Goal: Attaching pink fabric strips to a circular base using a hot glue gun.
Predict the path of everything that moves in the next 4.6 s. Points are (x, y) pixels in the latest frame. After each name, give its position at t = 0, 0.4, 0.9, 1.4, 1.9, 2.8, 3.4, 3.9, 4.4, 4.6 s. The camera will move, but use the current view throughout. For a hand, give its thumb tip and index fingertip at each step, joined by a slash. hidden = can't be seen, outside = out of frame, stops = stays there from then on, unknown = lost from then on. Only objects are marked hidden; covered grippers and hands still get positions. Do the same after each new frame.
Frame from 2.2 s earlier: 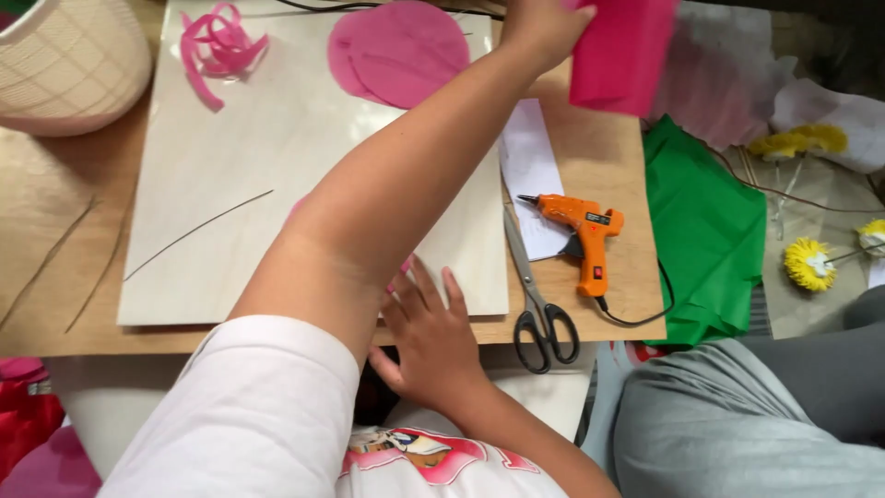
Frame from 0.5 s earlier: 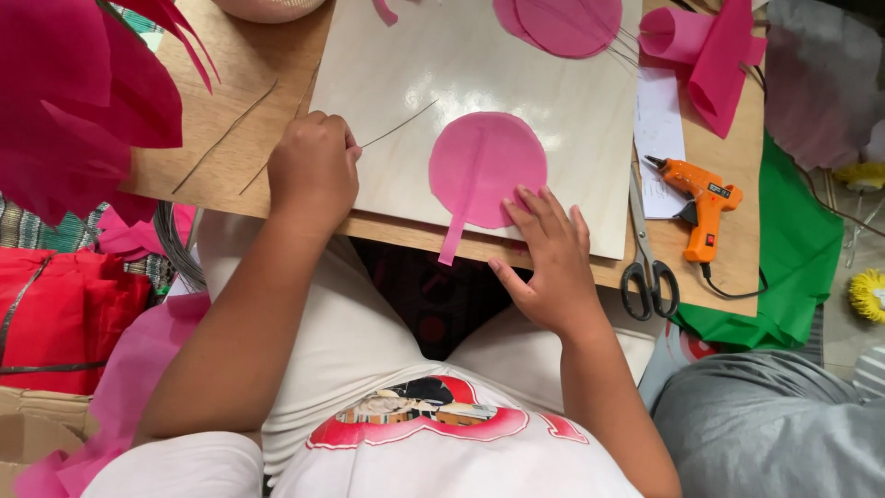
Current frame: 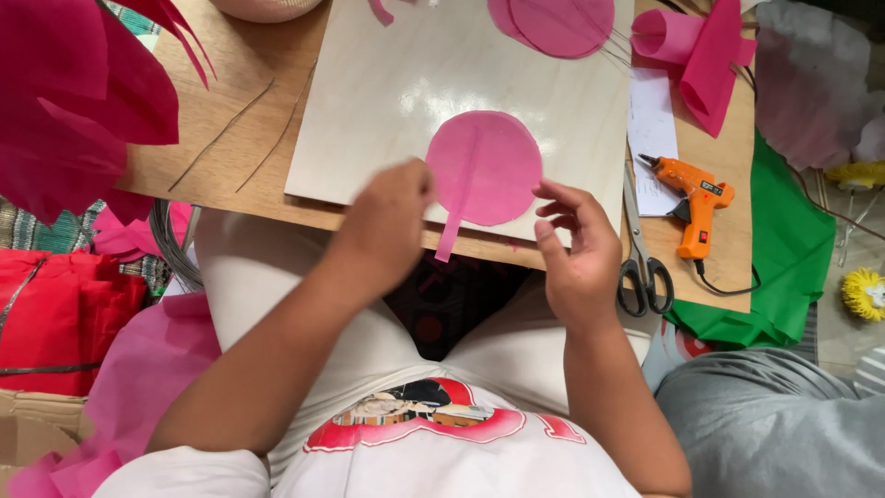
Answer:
thin metal wire: (457, 164) (538, 194) (505, 175) (508, 186) (508, 198) (494, 202) stops
left hand: (426, 192)/(418, 195) (489, 240)/(486, 241) (473, 230)/(479, 216) (468, 197)/(476, 178) (474, 202)/(481, 179) (477, 205)/(489, 195) (487, 208)/(490, 199) (489, 217)/(491, 198) (493, 220)/(488, 198) (491, 221)/(496, 186)
right hand: (537, 219)/(544, 183) (565, 171)/(557, 154) (534, 126)/(535, 124) (519, 141)/(515, 141) (519, 138)/(508, 134) (511, 139)/(509, 137) (508, 139)/(523, 129) stops

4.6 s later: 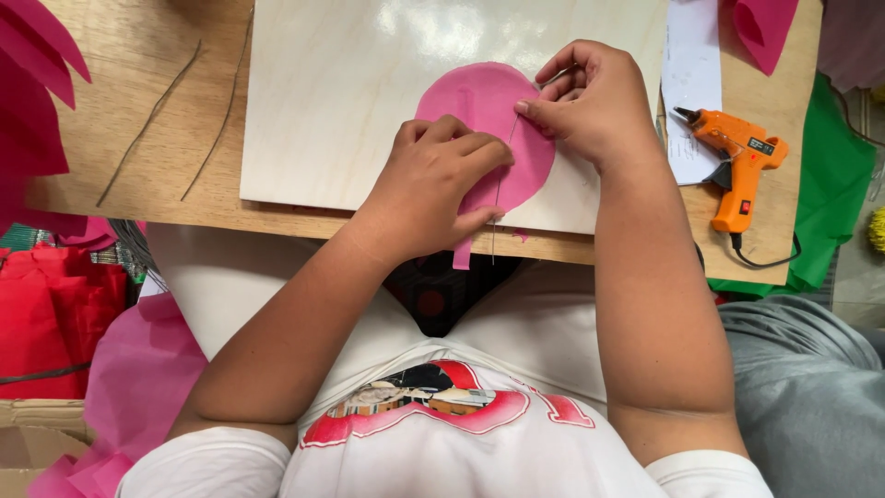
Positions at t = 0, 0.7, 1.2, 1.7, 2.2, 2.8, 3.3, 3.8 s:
orange hot glue gun: (744, 145) (744, 145) (744, 145) (746, 144) (809, 127) (690, 115) (619, 110) (620, 107)
right hand: (516, 108)/(537, 87) (575, 96)/(588, 85) (712, 196)/(745, 184) (722, 173)/(753, 176) (710, 171)/(789, 177) (677, 155)/(673, 144) (607, 132)/(605, 161) (610, 129)/(610, 153)

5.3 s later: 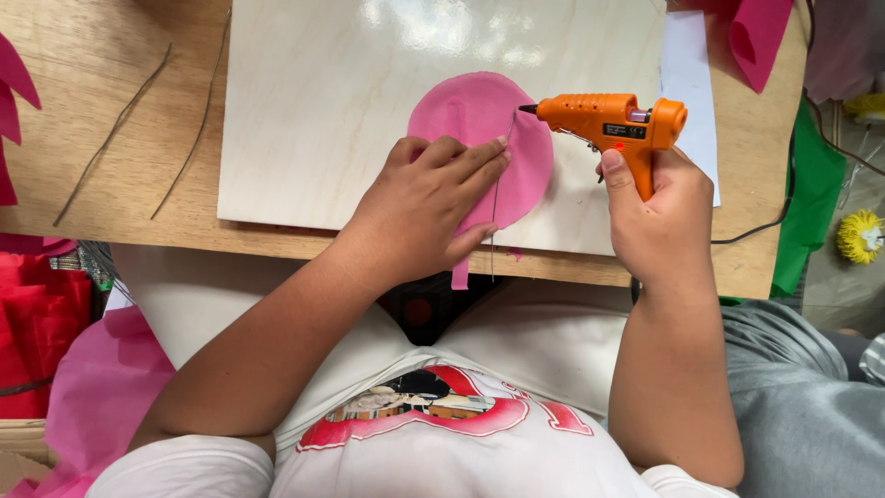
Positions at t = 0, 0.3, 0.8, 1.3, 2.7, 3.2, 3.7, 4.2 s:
thin metal wire: (496, 194) (496, 194) (497, 194) (496, 195) (496, 194) (501, 179) stops
orange hot glue gun: (622, 127) (616, 126) (617, 127) (607, 119) (698, 151) stops
narrow pink fabric strip: hidden hidden hidden hidden hidden hidden outside (304, 49)
right hand: (611, 152)/(608, 169) (604, 149)/(602, 169) (605, 151)/(629, 188) (600, 147)/(623, 177) outside outside outside outside

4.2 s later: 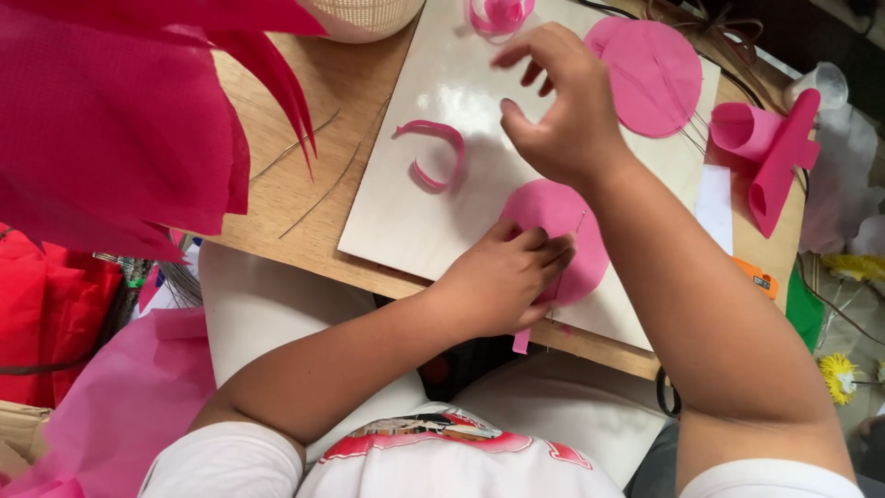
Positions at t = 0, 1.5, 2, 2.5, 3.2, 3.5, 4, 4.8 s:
thin metal wire: (564, 268) (571, 226) (570, 223) hidden hidden hidden hidden hidden
narrow pink fabric strip: (454, 142) (618, 241) (596, 239) (581, 229) (584, 238) (587, 234) (578, 230) (584, 236)
left hand: (551, 306)/(568, 247) (559, 300)/(570, 252) (560, 302)/(574, 251) (564, 303)/(574, 253) (566, 303)/(574, 255) (566, 302)/(573, 255) (566, 304)/(571, 259) (574, 304)/(574, 259)
right hand: (506, 113)/(491, 62) (601, 222)/(600, 219) (587, 216)/(584, 209) (576, 219)/(572, 212) (573, 222)/(573, 217) (572, 223)/(580, 217) (576, 225)/(576, 218) (601, 259)/(576, 215)

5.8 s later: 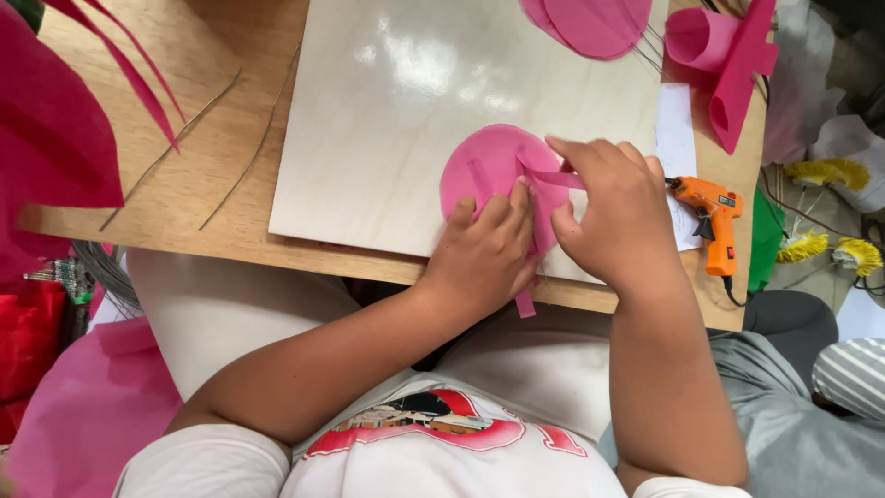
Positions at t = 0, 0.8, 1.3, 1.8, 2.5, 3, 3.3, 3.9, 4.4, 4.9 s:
thin metal wire: hidden (531, 237) (527, 212) (529, 218) stops
orange hot glue gun: (715, 203) (715, 203) (715, 203) (715, 203) (715, 203) (715, 203) (715, 203) (716, 201) (769, 181) (855, 198)
narrow pink fabric strip: (559, 178) (580, 146) (546, 105) (571, 112) (569, 111) (576, 107) stops
left hand: (534, 251)/(528, 196) (526, 206)/(514, 195) (527, 213)/(533, 162) (533, 212)/(535, 135) (521, 198)/(522, 141) (533, 219)/(524, 157) (535, 216)/(525, 151) (534, 216)/(520, 150) (533, 217)/(518, 149) (537, 217)/(524, 152)
right hand: (571, 204)/(552, 148) (586, 155)/(595, 158) (559, 64)/(569, 67) (566, 187)/(550, 172) (552, 183)/(528, 144) (623, 196)/(605, 152) (734, 249)/(756, 224) (692, 241)/(718, 243) (681, 241)/(776, 231) (800, 251)/(798, 228)

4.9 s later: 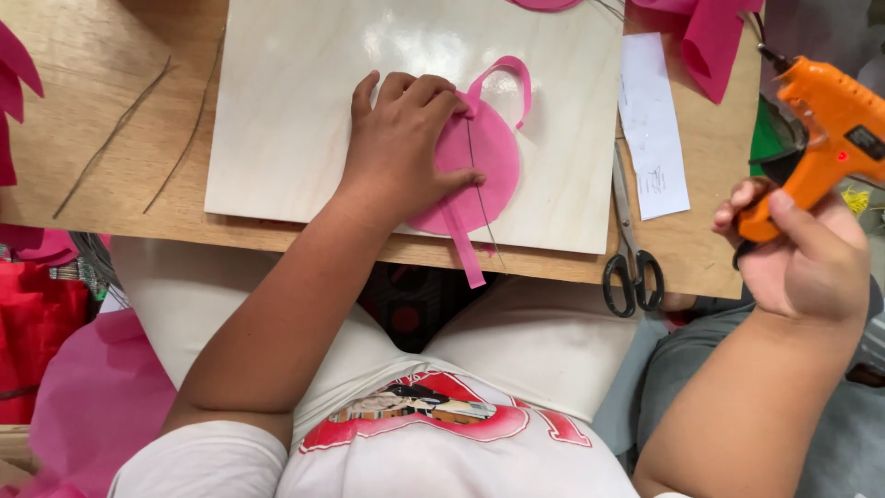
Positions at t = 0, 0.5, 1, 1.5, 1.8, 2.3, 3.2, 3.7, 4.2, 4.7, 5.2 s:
orange hot glue gun: (838, 131) (580, 146) (526, 143) (527, 144) (531, 153) (527, 160) (531, 166) (528, 172) (534, 174) (526, 179) (524, 179)
right hand: (776, 198)/(775, 172) (591, 163)/(575, 192) (537, 166)/(536, 184) (540, 167)/(550, 197) (545, 177)/(558, 207) (544, 184)/(571, 225) (550, 190)/(573, 226) (546, 197)/(576, 234) (554, 197)/(580, 234) (548, 205)/(580, 242) (549, 204)/(582, 242)

